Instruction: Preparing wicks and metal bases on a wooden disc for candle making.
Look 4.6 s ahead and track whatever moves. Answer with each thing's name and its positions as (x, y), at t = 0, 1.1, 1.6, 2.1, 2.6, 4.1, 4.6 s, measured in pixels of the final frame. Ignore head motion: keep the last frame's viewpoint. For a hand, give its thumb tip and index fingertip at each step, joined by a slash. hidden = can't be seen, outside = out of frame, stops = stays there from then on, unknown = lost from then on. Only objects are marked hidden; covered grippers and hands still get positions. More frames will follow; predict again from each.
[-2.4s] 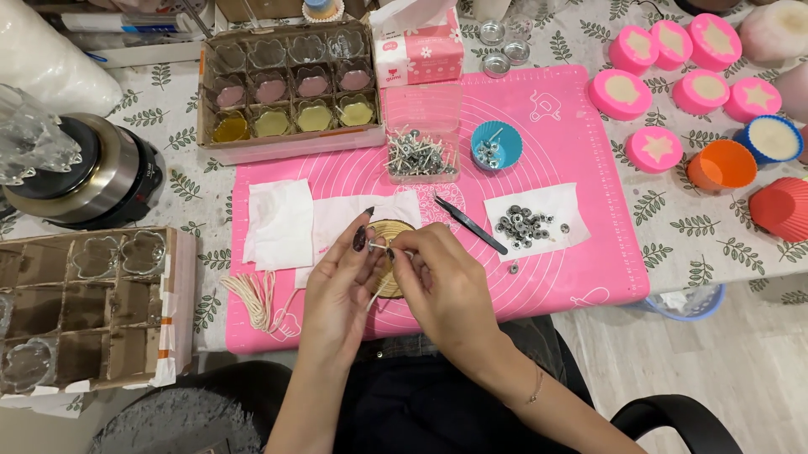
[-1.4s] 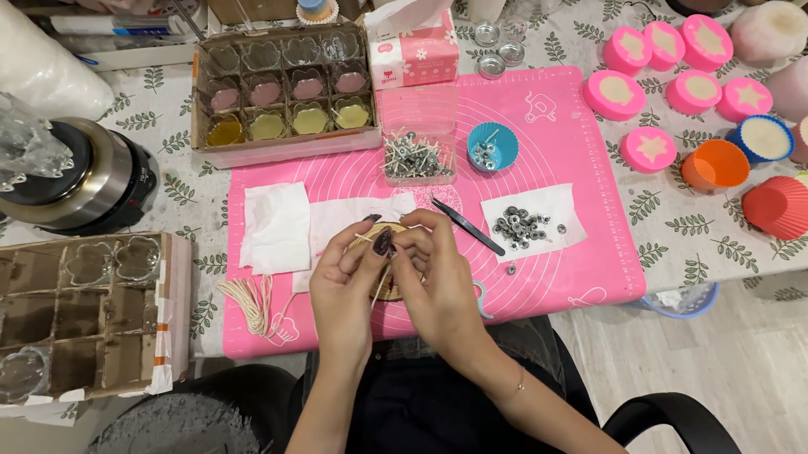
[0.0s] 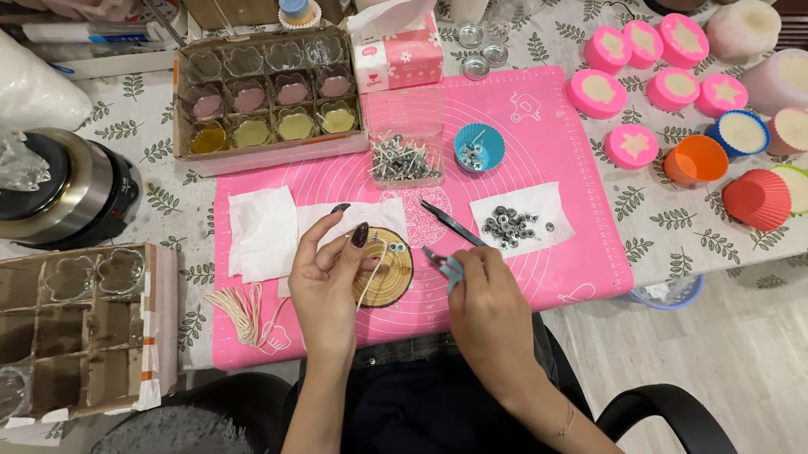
light blue scissors: (448, 269) (407, 286) (409, 282) (423, 289) (458, 260) (432, 242) (432, 242)
long white wick string: (367, 285) (372, 276) (377, 277) (370, 339) (370, 339) (435, 258) (416, 310)
small metal wick base: (366, 240) (375, 231) (380, 232) (372, 213) hidden hidden hidden
small metal wick base: (391, 247) (391, 247) (391, 247) (391, 247) (391, 247) hidden (390, 227)
left hand: (355, 240)/(341, 214) (361, 235)/(348, 214) (367, 238)/(351, 216) (358, 218)/(344, 199) (362, 175)/(356, 142) (395, 251)/(394, 208) (377, 238)/(361, 205)
right hand: (462, 277)/(460, 256) (410, 272)/(380, 286) (419, 263)/(384, 287) (416, 297)/(391, 275) (459, 276)/(457, 234) (434, 270)/(417, 259) (448, 253)/(433, 254)

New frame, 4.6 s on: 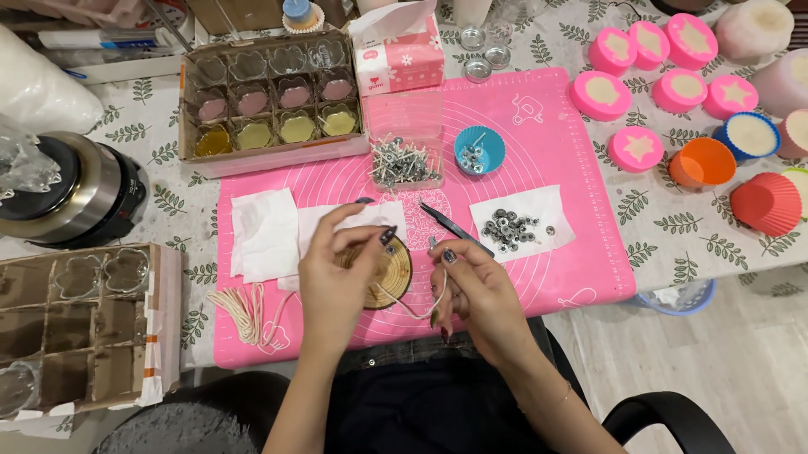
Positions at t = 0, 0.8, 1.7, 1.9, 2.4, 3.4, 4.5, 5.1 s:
long white wick string: (418, 315) (398, 309) (391, 311) (393, 313) (381, 279) (387, 265) (379, 282) (397, 303)
small metal wick base: (394, 232) (373, 227) (362, 229) (364, 234) (366, 239) (366, 244) (360, 229) (365, 233)
left hand: (381, 242)/(365, 210) (368, 238)/(343, 200) (351, 235)/(353, 210) (355, 238)/(356, 211) (353, 241)/(346, 215) (356, 244)/(343, 223) (345, 243)/(343, 218) (351, 248)/(349, 221)
right hand: (452, 258)/(436, 259) (410, 253)/(395, 238) (402, 259)/(395, 251) (402, 261)/(393, 250) (394, 254)/(389, 238) (375, 253)/(378, 240) (415, 263)/(415, 249) (408, 270)/(405, 249)

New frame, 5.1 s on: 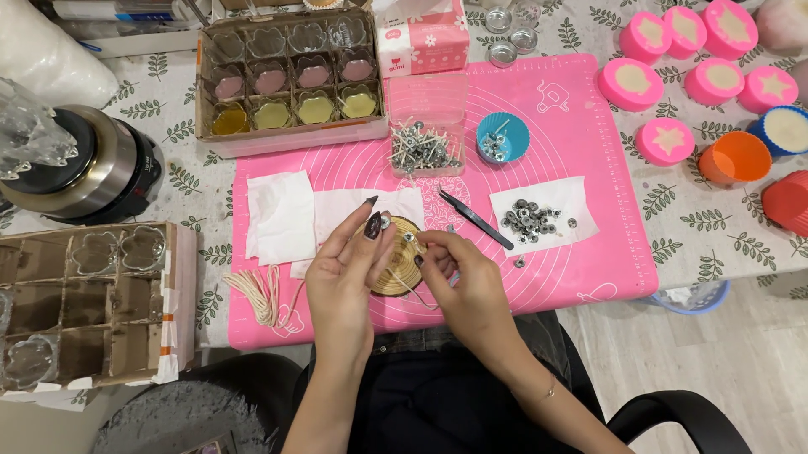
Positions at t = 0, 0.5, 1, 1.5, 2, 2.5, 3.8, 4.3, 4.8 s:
black tweezers: (476, 219) (464, 211) (426, 222) (411, 237) (408, 239) (427, 270) (443, 218) stops
long white wick string: (417, 295) (409, 315) (409, 315) (409, 315) (409, 315) hidden (393, 301) (389, 292) (410, 295)
small metal wick base: (384, 222) (374, 225) (374, 227) (371, 223) (380, 224) (394, 228) (344, 217) (365, 221) (382, 232)
left hand: (369, 236)/(366, 209) (364, 236)/(369, 212) (365, 238)/(376, 221) (362, 232)/(377, 214) (373, 236)/(388, 220) (388, 236)/(400, 205) (329, 220)/(348, 206) (348, 228)/(369, 209) (366, 238)/(386, 220)
right hand: (425, 261)/(423, 239) (463, 229)/(471, 199) (441, 242)/(437, 223) (429, 251)/(424, 232) (421, 251)/(418, 236) (424, 260)/(410, 249) (407, 282)/(429, 268) (411, 265)/(415, 261) (407, 253)/(396, 242)

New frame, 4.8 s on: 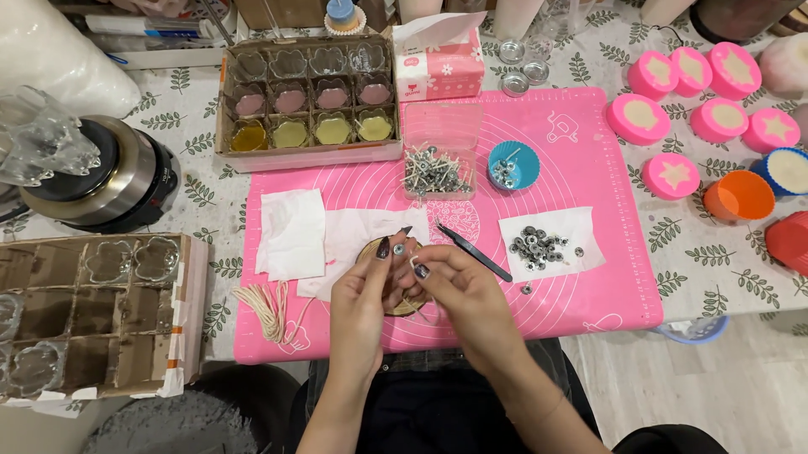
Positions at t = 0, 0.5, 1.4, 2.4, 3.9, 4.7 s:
light blue scissors: (469, 314) (469, 314) hidden hidden (469, 292) (420, 312)
long white wick string: (427, 317) (444, 308) (431, 267) hidden (414, 268) (421, 271)
small metal wick base: (398, 250) (400, 254) (425, 259) (437, 259) (388, 246) (394, 244)
left hand: (382, 255)/(401, 237) (384, 259)/(402, 241) (416, 265)/(424, 242) (428, 269)/(428, 247) (377, 249)/(369, 223) (384, 252)/(373, 232)
right hand: (424, 273)/(413, 261) (444, 270)/(431, 268) (432, 267)/(437, 261) (441, 268)/(447, 229) (495, 310)/(487, 275) (420, 314)/(395, 309)

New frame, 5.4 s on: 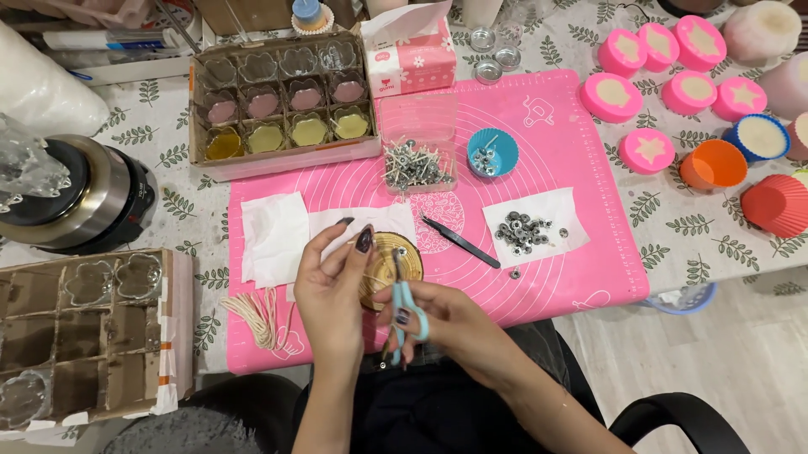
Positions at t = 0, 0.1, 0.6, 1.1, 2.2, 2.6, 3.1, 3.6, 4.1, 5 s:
light blue scissors: (405, 306) (423, 307) (468, 280) (435, 284) (438, 294) stops
small metal wick base: (401, 251) (401, 251) (401, 251) (401, 251) (401, 251) (401, 251) (401, 251) (401, 251) (370, 260) (538, 212)
left hand: (361, 249)/(345, 229) (362, 234)/(353, 216) (376, 167)/(370, 138) (341, 237)/(333, 208) (389, 165)/(391, 144) (384, 168)/(390, 150) (340, 182)/(333, 143) (344, 248)/(342, 231) (332, 257)/(326, 233) (335, 257)/(322, 231)
right hand: (400, 319)/(377, 300) (415, 328)/(395, 293) (465, 295)/(472, 245) (441, 299)/(445, 295) (439, 144)/(422, 121) (444, 148)/(426, 132) (449, 153)/(429, 128) (400, 254)/(389, 240) (395, 251)/(392, 243) (524, 216)/(522, 208)

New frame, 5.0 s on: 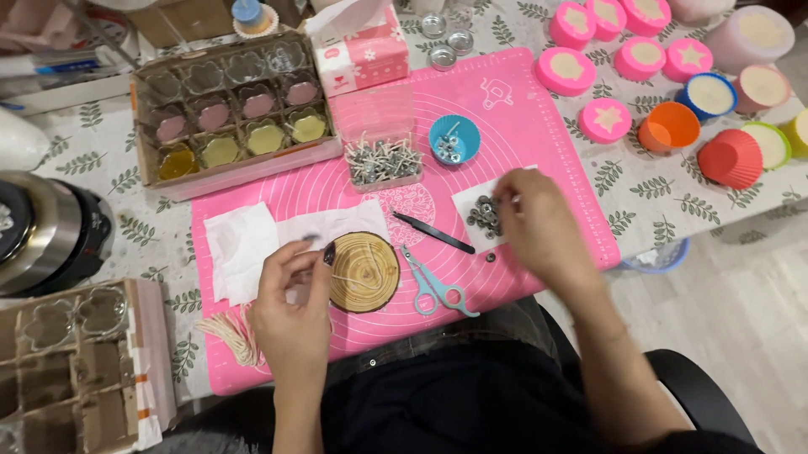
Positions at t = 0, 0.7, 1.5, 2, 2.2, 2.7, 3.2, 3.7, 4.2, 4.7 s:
long white wick string: (353, 281) (353, 281) (353, 281) (353, 281) (353, 281) (353, 281) (353, 281) (353, 281) (394, 227) hidden
bundle of white wicks: (231, 335) (231, 335) (231, 335) (231, 335) (231, 335) (231, 335) (231, 335) (293, 209) (315, 155) (349, 117)
small metal wick base: (490, 257) (490, 257) (536, 199) hidden hidden hidden hidden hidden hidden hidden
left hand: (322, 265)/(306, 240) (376, 239)/(363, 220) (419, 200)/(410, 179) (424, 177)/(421, 164) (427, 174)/(429, 160) (354, 184)/(371, 160) (295, 198)/(243, 155) (301, 207)/(243, 165) (311, 144)/(213, 15) (345, 125)/(276, 71)
right hand: (504, 201)/(501, 193) (527, 238)/(527, 226) (549, 200)/(545, 187) (537, 185)/(522, 169) (542, 181)/(540, 159) (476, 213)/(478, 184) (454, 204)/(457, 175) (427, 156)/(440, 115) (364, 130)/(298, 81) (375, 132)/(361, 91)

